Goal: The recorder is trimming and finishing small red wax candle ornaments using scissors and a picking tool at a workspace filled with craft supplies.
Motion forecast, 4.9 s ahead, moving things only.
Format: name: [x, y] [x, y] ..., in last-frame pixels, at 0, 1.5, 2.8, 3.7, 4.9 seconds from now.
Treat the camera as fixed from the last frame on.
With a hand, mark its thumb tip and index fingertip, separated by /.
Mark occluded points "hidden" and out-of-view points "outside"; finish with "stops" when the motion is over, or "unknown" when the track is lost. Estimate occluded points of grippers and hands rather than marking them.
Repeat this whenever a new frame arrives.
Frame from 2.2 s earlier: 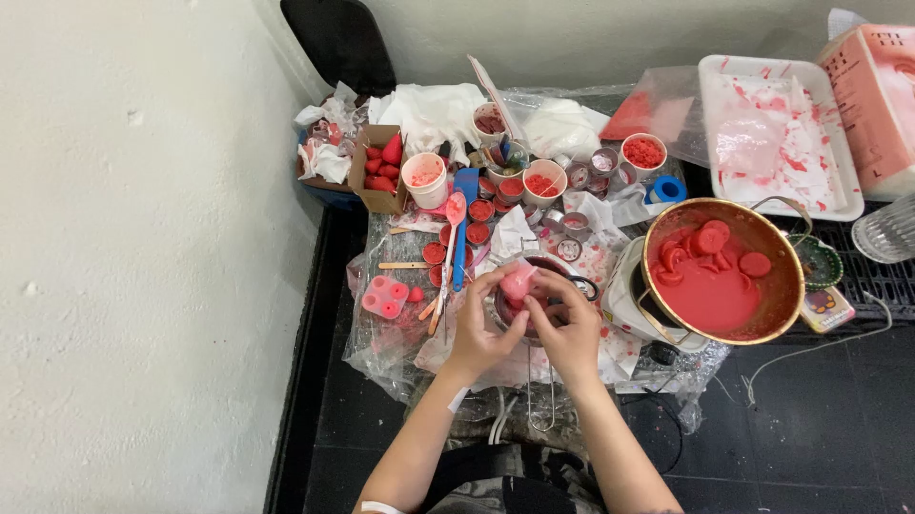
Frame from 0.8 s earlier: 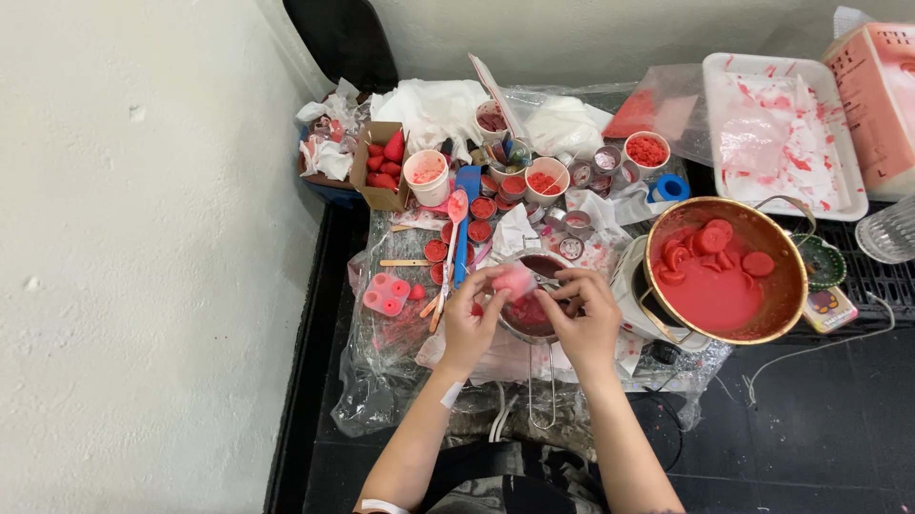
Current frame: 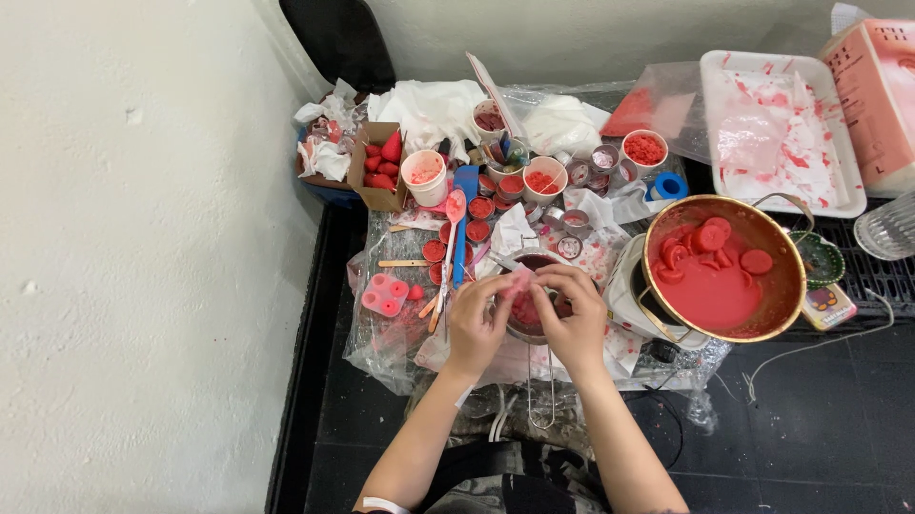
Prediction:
small red wax strawberry: [415, 293] [415, 293] [454, 285] [422, 293] [411, 285]
single pink silicone mold: [516, 281] [387, 259] [403, 259] stops
left hand: [514, 294]/[508, 281] [400, 260]/[379, 231] [460, 296]/[451, 275] [427, 302]/[421, 282] [416, 298]/[407, 276]
right hand: [535, 289]/[538, 281] [531, 306]/[540, 300] [538, 300]/[534, 285] [479, 280]/[484, 264] [435, 283]/[427, 278]

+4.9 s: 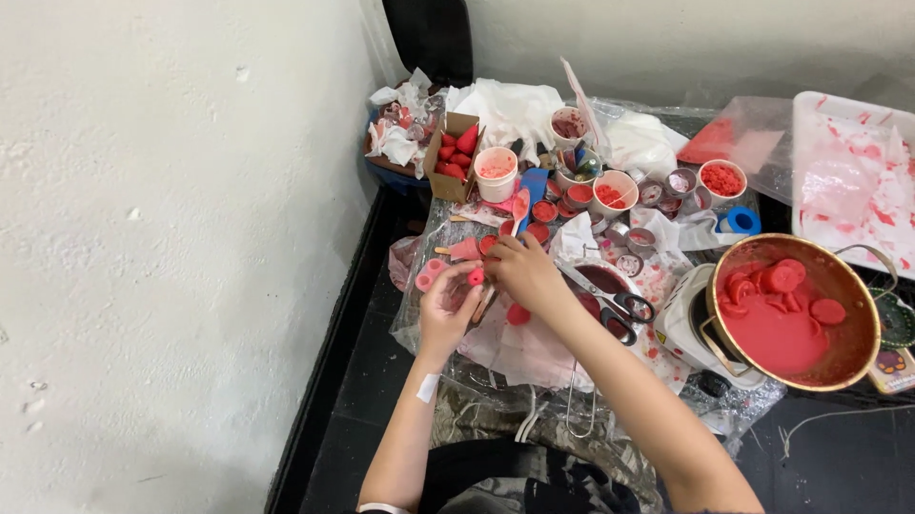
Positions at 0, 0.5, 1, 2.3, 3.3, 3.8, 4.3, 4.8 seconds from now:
small red wax strawberry: [476, 277] [486, 276] [523, 285] [567, 298] [570, 310] [588, 331] [578, 325] [585, 336]
metal picking tool: [490, 280] [556, 290] [564, 300] [588, 317] hidden hidden hidden hidden
left hand: [478, 290]/[473, 268] [488, 288]/[476, 259] [533, 301]/[532, 276] [583, 284]/[594, 307] [586, 304]/[594, 316] [607, 339]/[606, 354] [603, 322]/[615, 326] [604, 332]/[614, 334]
right hand: [497, 280]/[490, 273] [552, 290]/[552, 280] [575, 309]/[576, 299] [591, 321]/[583, 311] [587, 326]/[574, 318] [581, 342]/[568, 347] [581, 339]/[579, 337] [579, 344]/[572, 332]

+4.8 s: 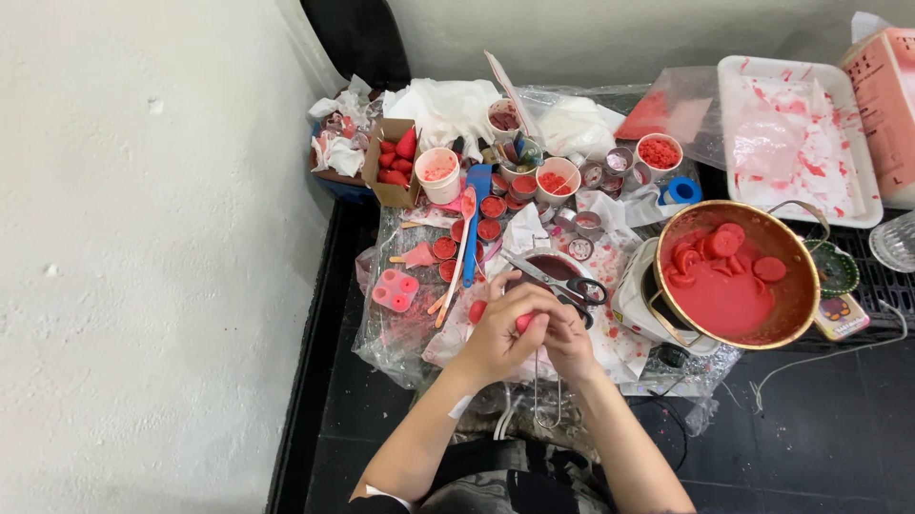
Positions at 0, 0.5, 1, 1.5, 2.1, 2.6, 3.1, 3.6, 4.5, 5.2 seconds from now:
small red wax strawberry: [525, 323] [528, 332] [536, 337] [525, 314] [534, 332] [529, 318] [538, 309] [545, 308] [536, 301] [489, 277]
left hand: [544, 316]/[555, 316] [550, 337]/[565, 339] [559, 340]/[577, 331] [545, 294]/[557, 271] [567, 339]/[594, 337] [563, 330]/[588, 327] [542, 317]/[562, 299] [545, 312]/[561, 298] [547, 316]/[549, 282] [472, 270]/[503, 263]
right hand: [537, 328]/[529, 316] [540, 317]/[519, 305] [554, 333]/[537, 309] [550, 316]/[531, 317] [537, 334]/[529, 331] [544, 311]/[525, 308] [549, 317]/[533, 320] [553, 320]/[540, 311] [539, 308]/[532, 316] [525, 288]/[528, 283]

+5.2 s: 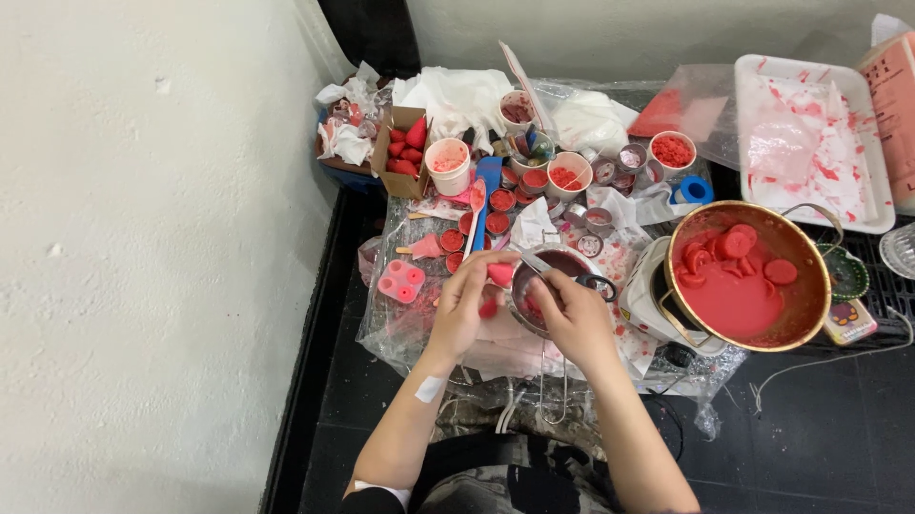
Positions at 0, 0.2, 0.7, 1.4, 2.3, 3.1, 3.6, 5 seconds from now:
small red wax strawberry: [499, 273] [484, 269] [400, 260] [435, 268] [501, 273] [506, 278] [512, 282] [520, 283]
metal picking tool: [535, 281] [515, 273] [453, 243] [469, 243] stops
thin white candle wick: hidden hidden hidden hidden [530, 283] [541, 294] [548, 295] [551, 299]
left hand: [482, 266]/[513, 260] [472, 274]/[494, 256] [408, 264]/[401, 244] [442, 279]/[432, 258] [488, 277]/[500, 264] [504, 289]/[504, 271] [512, 296]/[510, 275] [521, 296]/[516, 277]
right hand: [533, 285]/[537, 281] [520, 282]/[512, 265] [468, 238]/[460, 237] [481, 254]/[486, 253] [516, 280]/[527, 281] [520, 296]/[524, 282] [530, 294]/[531, 285] [537, 292]/[539, 290]

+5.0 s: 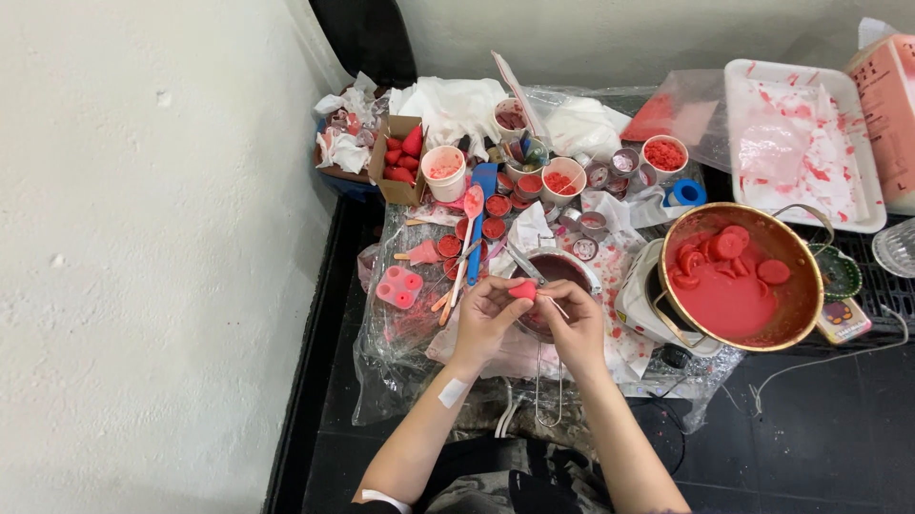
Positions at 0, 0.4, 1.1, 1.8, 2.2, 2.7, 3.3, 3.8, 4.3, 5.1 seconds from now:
small red wax strawberry: [523, 290] [522, 290] [528, 293] [534, 293] [517, 286] [514, 283] [515, 284] [448, 292] [421, 281] [429, 280]
thin white candle wick: [555, 306] [545, 300] hidden hidden [536, 284] [534, 283] [533, 281] [521, 254] [487, 222] hidden
left hand: [524, 303]/[519, 284] [524, 305]/[518, 282] [530, 308]/[528, 285] [538, 305]/[530, 285] [521, 296]/[526, 275] [498, 276]/[521, 273] [510, 288]/[524, 272] [445, 287]/[454, 273] [424, 288]/[426, 274] [431, 288]/[430, 270]
right hand: [541, 299]/[542, 297] [541, 300]/[545, 292] [542, 300]/[545, 292] [541, 296]/[540, 284] [546, 289]/[548, 279] [543, 290]/[546, 282] [540, 290]/[542, 282] [522, 259]/[531, 249] [490, 232]/[498, 221] [476, 254]/[476, 249]

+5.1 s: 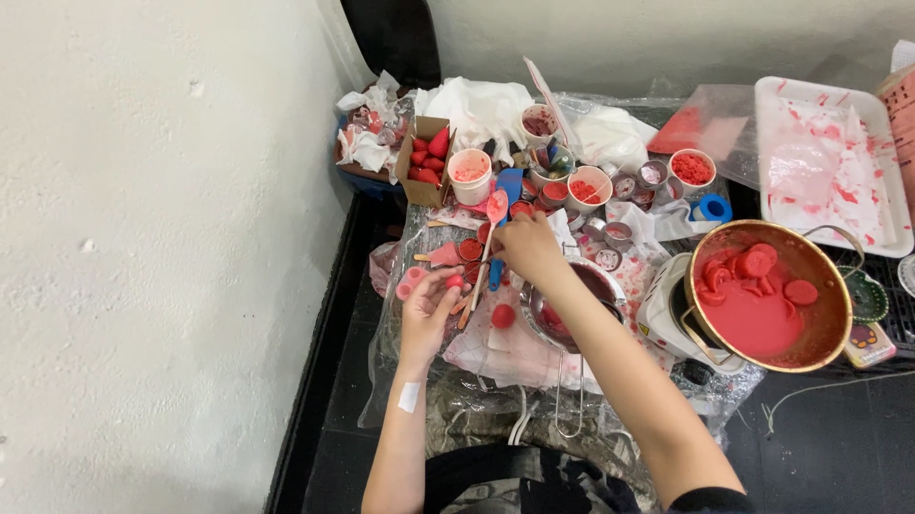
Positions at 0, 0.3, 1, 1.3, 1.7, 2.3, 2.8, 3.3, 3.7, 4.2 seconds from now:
small red wax strawberry: [455, 281] [460, 285] [515, 287] [521, 287] [525, 287] [528, 289] [532, 291] [530, 290] [502, 276] [521, 282]
metal picking tool: [493, 256] [557, 219] [620, 277] [616, 301] [617, 302] [620, 303] [621, 300] [621, 297] [662, 277] [622, 285]
left hand: [457, 289]/[455, 271] [461, 288]/[466, 276] [520, 292]/[526, 280] [525, 291]/[529, 278] [529, 293]/[535, 278] [534, 295]/[537, 279] [538, 297]/[542, 279] [538, 297]/[541, 280] [507, 280]/[510, 270] [524, 290]/[530, 282]
right hand: [500, 257]/[500, 252] [550, 211]/[543, 210] [607, 269]/[600, 257] [601, 295]/[593, 279] [605, 294]/[596, 281] [603, 294]/[596, 286] [602, 292]/[593, 288] [604, 291]/[595, 285] [644, 268]/[638, 262] [612, 276]/[602, 273]

